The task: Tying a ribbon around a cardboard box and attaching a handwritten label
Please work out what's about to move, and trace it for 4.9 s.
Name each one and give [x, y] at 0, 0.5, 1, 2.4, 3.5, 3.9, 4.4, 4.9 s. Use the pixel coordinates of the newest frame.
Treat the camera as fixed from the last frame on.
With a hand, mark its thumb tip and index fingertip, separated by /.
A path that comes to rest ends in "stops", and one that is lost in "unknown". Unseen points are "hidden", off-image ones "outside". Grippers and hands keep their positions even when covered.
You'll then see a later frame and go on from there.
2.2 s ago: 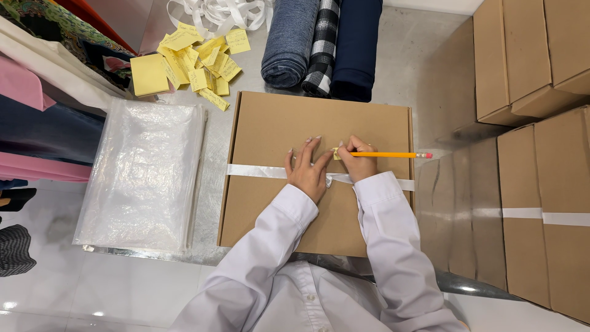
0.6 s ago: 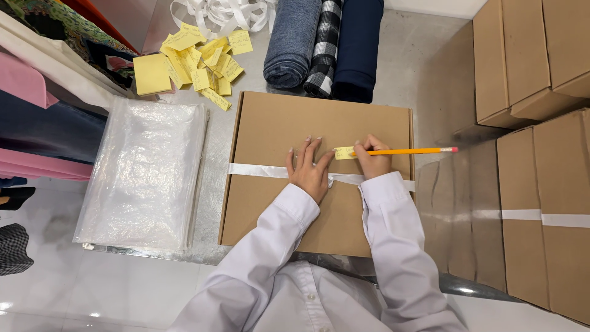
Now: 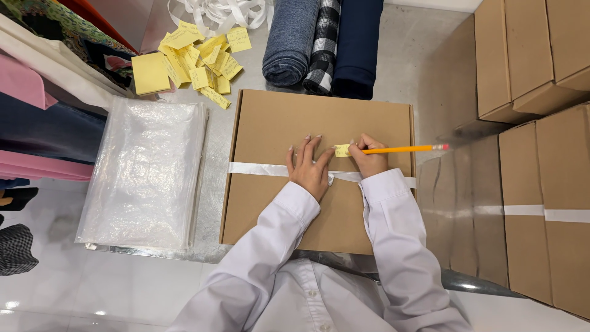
orange pencil: [401, 149] [402, 149] [403, 150] [411, 153] [414, 154] [420, 155] [416, 156] [425, 156]
right hand: [352, 145]/[359, 153] [355, 143]/[360, 153] [357, 144]/[362, 152] [365, 142]/[370, 151] [371, 143]/[375, 152] stops

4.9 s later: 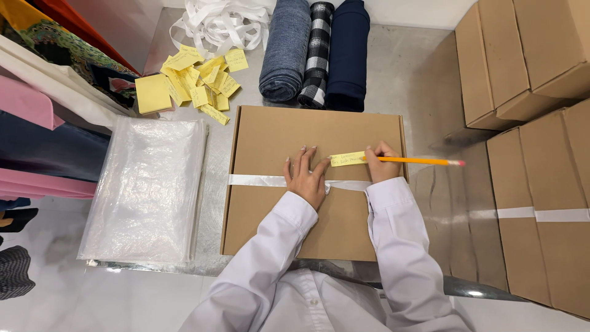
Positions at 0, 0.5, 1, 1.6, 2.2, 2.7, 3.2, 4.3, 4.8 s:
orange pencil: [417, 160] [406, 178] [343, 158] [184, 125] [173, 114] stops
yellow paper label: [348, 159] [350, 159] [297, 136] [160, 185] [78, 170] [134, 166] [256, 187] [368, 162] [368, 178]
left hand: [322, 174]/[328, 163] [344, 166]/[330, 148] [294, 151]/[288, 151] [153, 200]/[165, 198] [66, 187]/[78, 176] [126, 169]/[130, 163] [236, 182]/[239, 166] [353, 181]/[343, 183] [352, 178]/[341, 181]
right hand: [369, 150]/[373, 157] [378, 137]/[386, 138] [346, 130]/[340, 121] [198, 119]/[205, 105] [181, 103]/[197, 111] [135, 151]/[138, 138] [267, 185]/[272, 178] [376, 161]/[376, 157] [374, 176]/[373, 170]

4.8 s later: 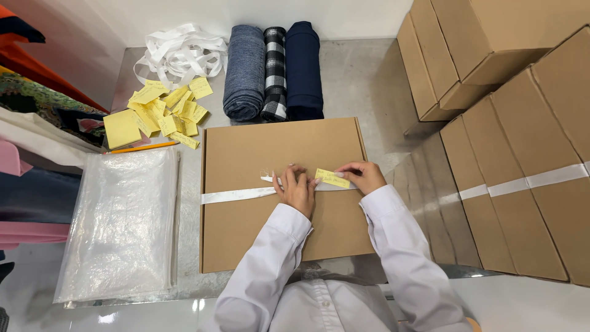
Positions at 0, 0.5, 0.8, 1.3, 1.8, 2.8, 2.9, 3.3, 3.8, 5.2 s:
yellow paper label: [333, 178] [337, 181] [338, 180] [340, 182] [342, 183] [344, 183] stops
left hand: [318, 180]/[308, 185] [315, 177]/[306, 184] [321, 185]/[312, 186] [316, 183]/[311, 184] [316, 182]/[312, 184] [324, 187]/[318, 187] [324, 186]/[318, 186] [323, 184]/[318, 185] [324, 181]/[318, 183] [331, 190]/[313, 176]
right hand: [338, 175]/[336, 170] [343, 178]/[339, 175] [343, 177]/[340, 173] [346, 178]/[342, 175] [348, 180]/[344, 177] [343, 181]/[338, 176] [338, 180]/[333, 177] [339, 184]/[334, 180] [341, 182]/[337, 176] [358, 183]/[371, 161]

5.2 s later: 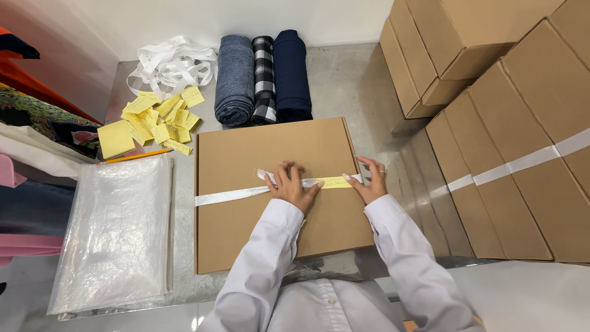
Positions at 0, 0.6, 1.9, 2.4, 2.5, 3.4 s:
yellow paper label: [335, 183] [333, 186] outside hidden hidden outside
cardboard box tied with white ribbon: [279, 191] [275, 195] outside hidden outside outside
left hand: [320, 186]/[302, 172] [251, 200]/[233, 189] [425, 144]/[390, 91] outside outside outside
right hand: [346, 178]/[358, 156] [352, 191]/[359, 192] outside unknown

